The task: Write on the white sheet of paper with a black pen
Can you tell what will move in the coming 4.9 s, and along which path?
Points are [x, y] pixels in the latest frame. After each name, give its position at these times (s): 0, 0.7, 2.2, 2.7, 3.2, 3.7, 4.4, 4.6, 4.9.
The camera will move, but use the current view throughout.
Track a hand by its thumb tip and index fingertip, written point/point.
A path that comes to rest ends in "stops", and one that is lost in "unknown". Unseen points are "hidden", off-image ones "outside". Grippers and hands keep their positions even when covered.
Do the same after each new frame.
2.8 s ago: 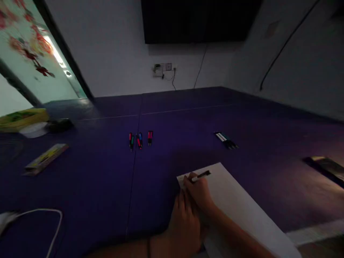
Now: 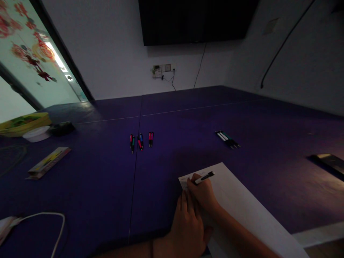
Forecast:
black and white pen: [203, 178] [203, 177] [203, 177] [203, 177] [213, 173] [207, 177] stops
right hand: [189, 180]/[193, 187] [189, 179]/[192, 185] [190, 178]/[192, 184] [190, 179]/[193, 185] [192, 171]/[197, 182] [192, 177]/[195, 185] stops

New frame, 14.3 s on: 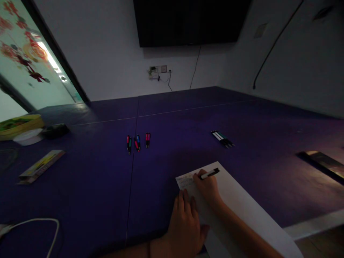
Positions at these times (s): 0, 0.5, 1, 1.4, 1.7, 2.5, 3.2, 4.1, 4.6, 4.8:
black and white pen: [209, 174] [209, 174] [209, 173] [210, 173] [210, 173] [210, 173] [211, 173] [211, 173] [218, 171] [217, 167]
right hand: [195, 175]/[198, 180] [195, 175]/[198, 181] [196, 175]/[199, 180] [196, 175]/[199, 180] [197, 175]/[199, 181] [198, 174]/[200, 180] [197, 174]/[200, 180] [198, 174]/[200, 179] [199, 172]/[203, 179] [199, 167]/[205, 175]

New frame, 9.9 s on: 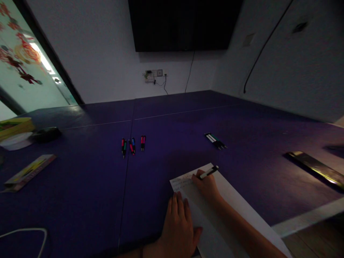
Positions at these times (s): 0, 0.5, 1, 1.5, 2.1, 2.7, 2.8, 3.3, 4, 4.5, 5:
black and white pen: [207, 173] [208, 172] [209, 172] [208, 172] [209, 172] [208, 173] [211, 172] [211, 170] [187, 170] [181, 170] [182, 170]
left hand: [200, 229]/[187, 200] [202, 230]/[187, 201] [203, 230]/[186, 201] [203, 230]/[186, 201] [202, 230]/[186, 201] [202, 230]/[186, 201] [203, 230]/[186, 200] [196, 223]/[185, 199] [174, 174]/[175, 171] [177, 161]/[173, 169] [177, 160]/[173, 169]
right hand: [194, 176]/[198, 182] [194, 175]/[198, 181] [195, 174]/[198, 181] [195, 176]/[198, 181] [196, 175]/[199, 180] [196, 175]/[199, 180] [197, 174]/[200, 180] [194, 169]/[197, 177] [186, 166]/[180, 167] [182, 170]/[179, 175] [182, 173]/[179, 176]

